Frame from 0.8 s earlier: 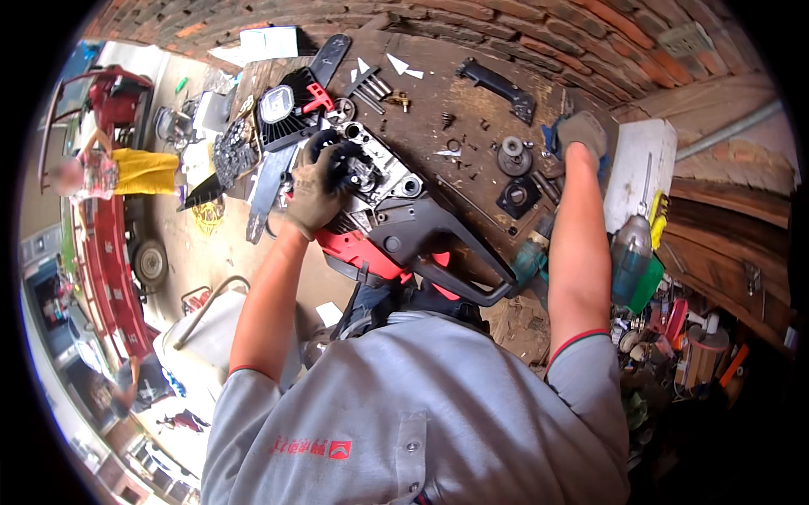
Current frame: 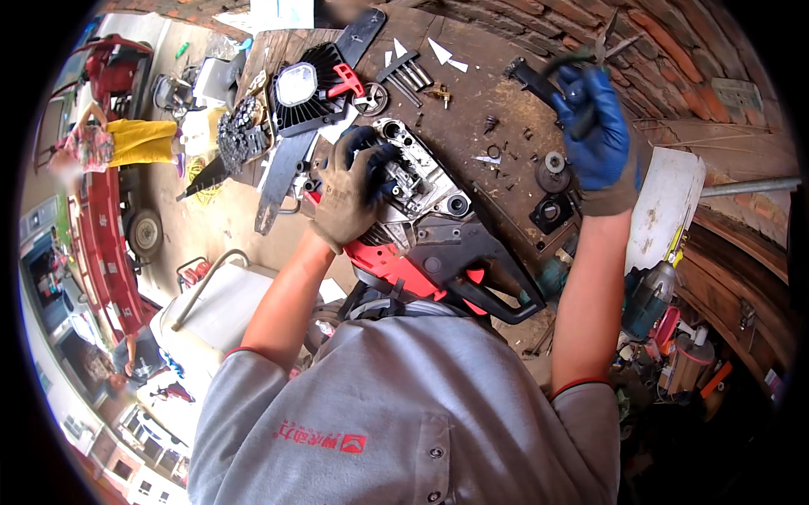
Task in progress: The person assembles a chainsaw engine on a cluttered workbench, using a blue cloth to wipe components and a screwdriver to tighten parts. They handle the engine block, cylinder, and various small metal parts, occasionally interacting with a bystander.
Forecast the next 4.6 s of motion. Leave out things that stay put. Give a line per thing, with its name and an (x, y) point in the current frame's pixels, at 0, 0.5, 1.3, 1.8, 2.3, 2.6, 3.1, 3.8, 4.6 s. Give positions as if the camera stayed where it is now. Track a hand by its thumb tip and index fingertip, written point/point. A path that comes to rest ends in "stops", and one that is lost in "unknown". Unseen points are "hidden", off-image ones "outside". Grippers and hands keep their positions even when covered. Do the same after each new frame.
green-handled needle-nose pliers: (592, 61) (488, 92) (432, 134) (420, 140) (423, 141) (424, 140) (426, 142) (447, 82) (467, 154)
left hand: (380, 187)/(390, 148) (386, 188)/(388, 150) (382, 188)/(386, 148) (389, 191)/(394, 155) (386, 196)/(420, 166) (378, 199)/(408, 174) (390, 199)/(406, 177) (379, 186)/(390, 149) (359, 220)/(377, 198)
right hand: (594, 84)/(579, 66) (487, 136)/(493, 125) (474, 149)/(465, 135) (463, 135)/(456, 127) (457, 133)/(454, 126) (463, 140)/(461, 132) (461, 136)/(464, 134) (490, 108)/(491, 94) (497, 185)/(495, 168)

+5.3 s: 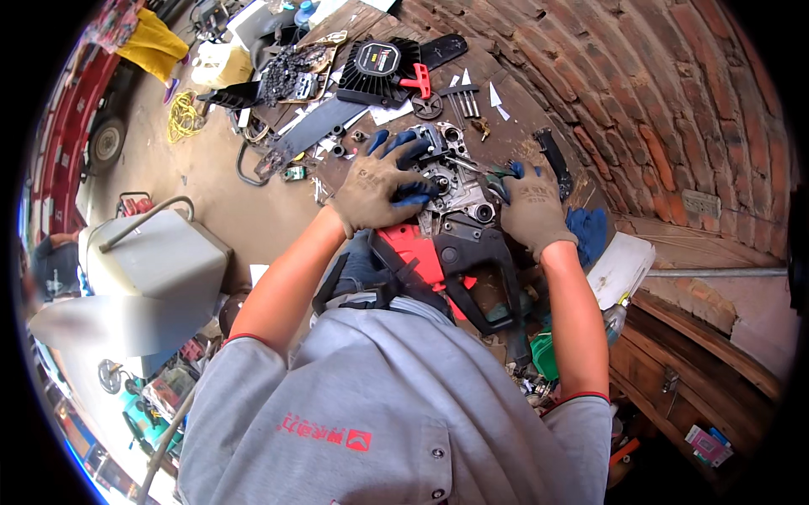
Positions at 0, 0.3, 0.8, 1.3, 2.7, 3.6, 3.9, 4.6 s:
green-handled needle-nose pliers: (493, 174) (506, 177) (516, 198) (507, 179) (512, 182) (361, 141) (354, 147) (585, 253)
left hand: (416, 204)/(428, 187) (417, 206)/(429, 187) (436, 172)/(432, 141) (456, 139)/(440, 126) (296, 212)/(308, 207) (237, 235)/(241, 239) (225, 253)/(228, 259) (233, 240)/(236, 243)
right hand: (509, 204)/(509, 189) (514, 209)/(517, 191) (526, 224)/(523, 206) (516, 214)/(517, 194) (518, 216)/(513, 192) (353, 168)/(363, 164) (349, 166)/(360, 168) (558, 269)/(551, 265)

